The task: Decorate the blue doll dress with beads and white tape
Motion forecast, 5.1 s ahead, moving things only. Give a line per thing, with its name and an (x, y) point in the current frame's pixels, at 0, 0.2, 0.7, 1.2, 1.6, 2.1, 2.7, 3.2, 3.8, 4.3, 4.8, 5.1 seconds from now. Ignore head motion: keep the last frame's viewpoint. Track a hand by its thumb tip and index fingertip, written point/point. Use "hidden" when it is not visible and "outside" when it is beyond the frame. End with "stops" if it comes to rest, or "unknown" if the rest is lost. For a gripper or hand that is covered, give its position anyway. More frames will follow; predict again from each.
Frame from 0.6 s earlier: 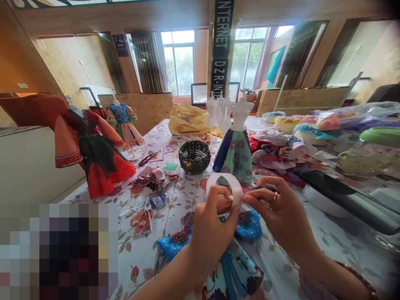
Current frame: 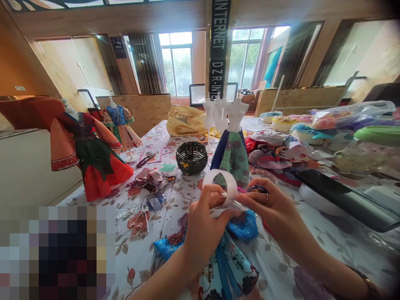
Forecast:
white tape roll: (220, 188) (220, 189) (223, 191) (225, 192) (225, 192) (228, 192) (197, 184) (187, 188) stops
small piece of tape: hidden hidden hidden hidden hidden hidden (240, 192) (235, 186) (236, 185) (236, 200) (236, 203) (238, 206)
left hand: (240, 209)/(224, 197) (236, 206)/(222, 195) (234, 202)/(221, 196) (235, 202)/(221, 195) (235, 203)/(219, 196) (236, 205)/(218, 196) (203, 189)/(196, 182) (193, 196)/(197, 186) (226, 196)/(225, 195) (237, 204)/(238, 203) (237, 205)/(238, 204) (236, 210)/(240, 206)
right hand: (240, 194)/(250, 187) (239, 196)/(248, 190) (238, 199)/(249, 192) (241, 196)/(253, 192) (240, 198)/(250, 192) (244, 194)/(250, 190) (246, 190)/(248, 189) (246, 189)/(242, 188) (246, 190)/(238, 188) (248, 200)/(240, 200) (242, 204)/(241, 204) (244, 203)/(243, 204)

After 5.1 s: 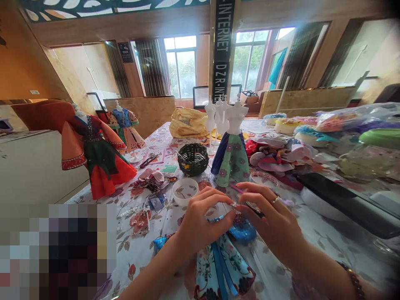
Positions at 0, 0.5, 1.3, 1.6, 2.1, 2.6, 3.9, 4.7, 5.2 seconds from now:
small piece of tape: (235, 207) (235, 205) (228, 199) (231, 202) (230, 205) (232, 201) (233, 204) stops
left hand: (233, 211)/(237, 207) (237, 207)/(234, 208) (228, 199)/(228, 201) (230, 206)/(231, 208) (231, 208)/(234, 209) (232, 203)/(236, 209) (234, 206)/(238, 214) (230, 207)/(235, 212) (231, 208)/(235, 216)
right hand: (241, 205)/(240, 206) (241, 206)/(239, 207) (243, 198)/(239, 199) (242, 204)/(234, 205) (242, 207)/(232, 206) (245, 203)/(234, 204) (244, 205)/(232, 207) (242, 207)/(231, 207) (240, 208)/(230, 209)

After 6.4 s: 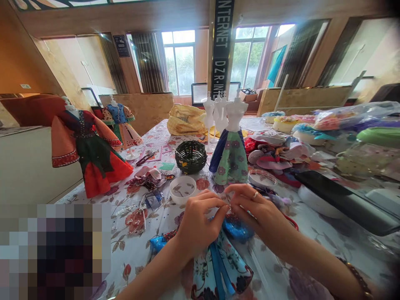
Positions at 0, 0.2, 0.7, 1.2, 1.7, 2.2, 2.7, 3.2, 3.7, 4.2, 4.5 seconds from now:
left hand: (228, 206)/(232, 215) (228, 206)/(233, 215) (227, 206)/(231, 215) (227, 208)/(231, 217) (232, 207)/(234, 216) (231, 205)/(235, 214) (218, 186)/(222, 191) (219, 187)/(220, 178) (231, 199)/(220, 182) (229, 200)/(223, 187) (227, 200)/(225, 191)
right hand: (234, 203)/(232, 215) (234, 204)/(237, 219) (234, 207)/(226, 218) (234, 206)/(230, 215) (235, 205)/(238, 221) (234, 201)/(239, 220) (236, 195)/(231, 208) (232, 199)/(229, 202) (230, 204)/(232, 199) (232, 204)/(234, 197) (233, 204)/(236, 198)

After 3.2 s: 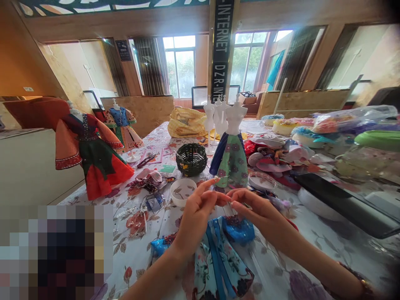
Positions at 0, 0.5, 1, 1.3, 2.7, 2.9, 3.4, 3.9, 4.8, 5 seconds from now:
left hand: (219, 189)/(221, 181) (232, 202)/(221, 185) (229, 202)/(224, 190) (228, 203)/(226, 193) (233, 201)/(216, 192) stops
right hand: (232, 201)/(229, 204) (230, 206)/(233, 202) (233, 206)/(235, 199) (233, 207)/(236, 200) (236, 212)/(233, 207) (239, 210)/(236, 207) (238, 207)/(241, 204) (239, 206)/(239, 203) (240, 209)/(234, 203) (241, 210)/(235, 202)

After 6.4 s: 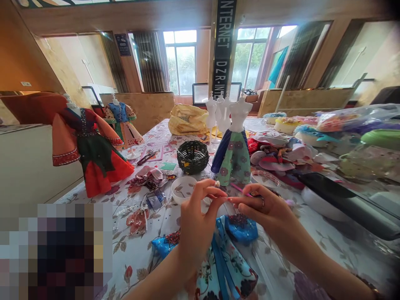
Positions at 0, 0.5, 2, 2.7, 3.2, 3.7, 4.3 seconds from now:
small piece of tape: (228, 198) (229, 202) (217, 197) (217, 194) (216, 189) (217, 189) (217, 192)
left hand: (223, 195)/(217, 186) (228, 200)/(232, 195) (216, 193)/(219, 189) (219, 192)/(215, 190) (221, 187)/(211, 184) (217, 187)/(210, 182) (215, 192)/(212, 187)
right hand: (238, 202)/(244, 197) (239, 199)/(241, 196) (239, 202)/(237, 194) (241, 203)/(234, 190) (242, 203)/(236, 191) stops

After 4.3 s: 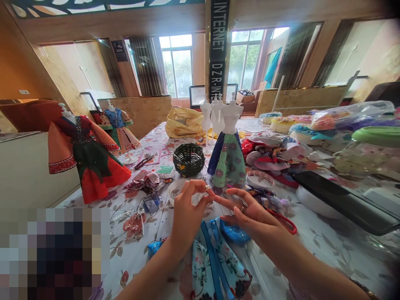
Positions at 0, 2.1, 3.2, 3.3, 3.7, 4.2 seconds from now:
small piece of tape: (211, 194) (223, 197) hidden hidden hidden hidden
left hand: (209, 194)/(206, 190) (229, 198)/(223, 196) (222, 195)/(210, 194) (220, 200)/(208, 196) (220, 230)/(205, 213) (217, 232)/(206, 208)
right hand: (232, 205)/(229, 195) (240, 193)/(229, 200) (234, 198)/(235, 205) (232, 203)/(234, 210) (224, 217)/(225, 224) (224, 219)/(226, 226)

